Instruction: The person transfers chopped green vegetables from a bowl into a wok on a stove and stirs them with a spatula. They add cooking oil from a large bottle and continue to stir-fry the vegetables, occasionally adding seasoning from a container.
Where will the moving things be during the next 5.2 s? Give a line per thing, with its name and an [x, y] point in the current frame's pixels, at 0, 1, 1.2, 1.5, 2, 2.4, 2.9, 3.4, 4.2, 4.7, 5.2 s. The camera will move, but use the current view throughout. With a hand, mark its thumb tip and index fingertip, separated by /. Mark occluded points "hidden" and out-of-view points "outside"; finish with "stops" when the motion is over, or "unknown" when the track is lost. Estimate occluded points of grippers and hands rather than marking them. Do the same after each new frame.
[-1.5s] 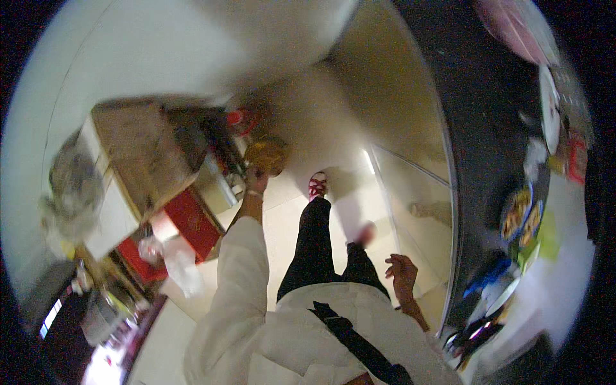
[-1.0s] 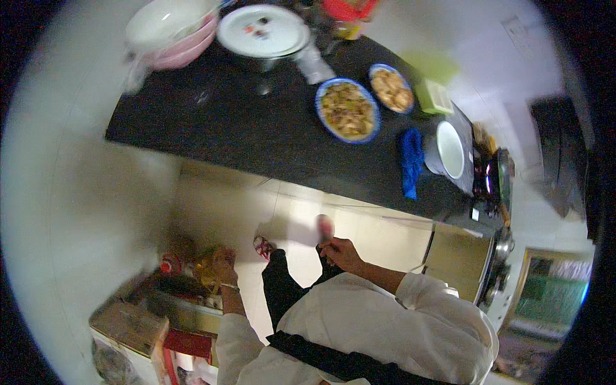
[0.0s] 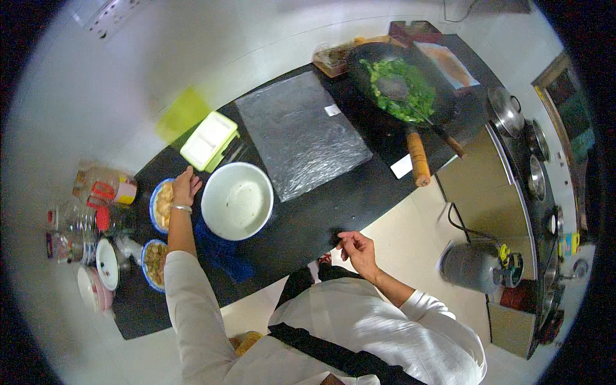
green lidded seasoning box: [209, 141] [230, 130] [254, 143] [281, 152] [306, 155] [306, 152] [320, 122] [335, 105] [325, 110] [209, 123] [201, 146]
small white seasoning spoon: hidden [230, 138] [230, 138] [287, 166] [299, 173] [309, 176] [336, 137] [422, 71] [335, 116] hidden hidden
metal spatula with wooden handle: [425, 119] [425, 119] [425, 119] [425, 119] [425, 119] [425, 119] [425, 119] [425, 119] [425, 119] [426, 110] [432, 86]
left hand: [189, 167]/[192, 171] [206, 149]/[213, 144] [227, 159]/[231, 158] [253, 166]/[255, 164] [278, 168]/[274, 169] [280, 162]/[278, 165] [289, 132]/[293, 135] [306, 112]/[310, 112] [293, 121]/[293, 121] [197, 139]/[200, 138] [191, 163]/[194, 162]
right hand: [345, 238]/[339, 236] [276, 175]/[274, 159] [266, 174]/[264, 158] [287, 179]/[287, 173] [311, 181]/[303, 176] [326, 172]/[324, 172] [367, 133]/[365, 132] [452, 82]/[448, 82] [382, 113]/[379, 100] [458, 130]/[457, 126] [463, 44]/[462, 55]

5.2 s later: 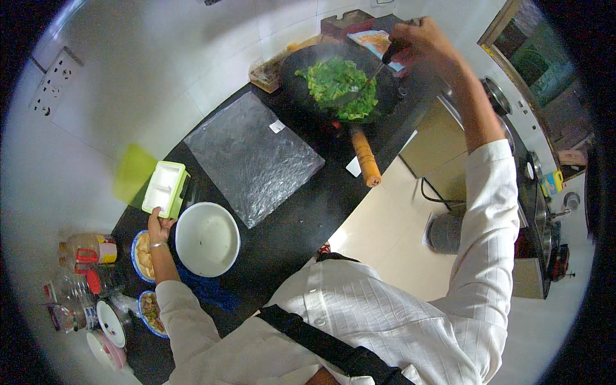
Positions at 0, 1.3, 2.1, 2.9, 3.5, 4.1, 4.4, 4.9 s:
metal spatula with wooden handle: [371, 80] [409, 79] [389, 86] [390, 108] [366, 105] [350, 85] [374, 113] [383, 107]
left hand: [159, 207]/[162, 205] [359, 153]/[370, 156] [368, 152]/[374, 156] [370, 150]/[374, 155] [368, 149]/[371, 154] [368, 148]/[372, 154] [372, 151]/[375, 156] [372, 151]/[375, 157]
right hand: [394, 30]/[396, 41] [421, 76]/[417, 74] [429, 106]/[424, 97] [412, 104]/[410, 112] [392, 101]/[391, 109] [376, 78]/[376, 86] [394, 118]/[394, 123] [400, 106]/[404, 114]

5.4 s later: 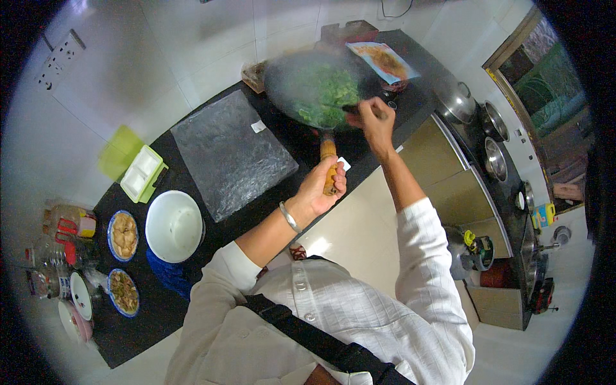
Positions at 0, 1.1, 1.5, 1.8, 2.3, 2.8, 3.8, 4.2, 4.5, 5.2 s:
metal spatula with wooden handle: [340, 107] [378, 95] [356, 83] [388, 90] [350, 79] [356, 121] [353, 95] [358, 108] [369, 106] [353, 81]
chopped green vegetables: [324, 96] [321, 89] [315, 89] [315, 91] [308, 90] [321, 98] [323, 91] [325, 96] [322, 97] [316, 88]
right hand: [368, 104]/[366, 110] [395, 58]/[395, 64] [372, 82]/[370, 82] [406, 82]/[404, 84] [385, 91]/[378, 86] [382, 129]/[379, 133] [378, 95]/[373, 99] [375, 112]/[375, 118] [392, 87]/[388, 92] [382, 51]/[379, 59]

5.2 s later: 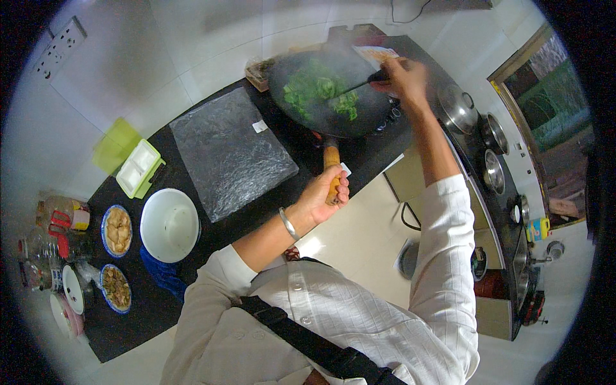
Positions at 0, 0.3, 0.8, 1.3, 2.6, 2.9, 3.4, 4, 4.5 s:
metal spatula with wooden handle: [356, 87] [389, 111] [385, 102] [367, 93] [357, 104] [353, 97] [360, 114] [361, 97] [345, 102]
right hand: [387, 57]/[384, 66] [407, 84]/[404, 90] [408, 94]/[403, 96] [414, 85]/[406, 90] [386, 102]/[380, 105] [378, 95]/[372, 99] [385, 111]/[382, 117] [392, 91]/[386, 94] [377, 98]/[371, 106]

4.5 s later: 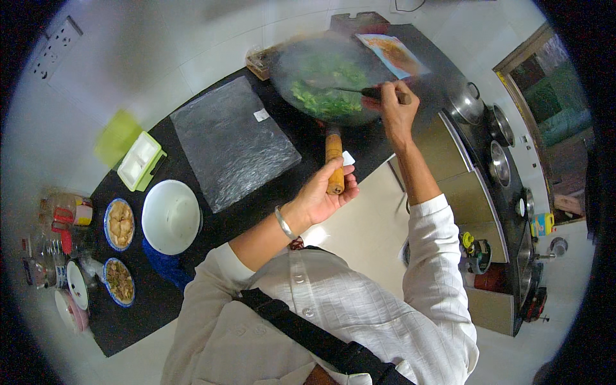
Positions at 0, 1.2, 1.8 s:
metal spatula with wooden handle: [351, 90] [388, 98] [390, 80]
right hand: [384, 87]/[378, 94] [401, 59]/[401, 65] [413, 79]/[410, 80]

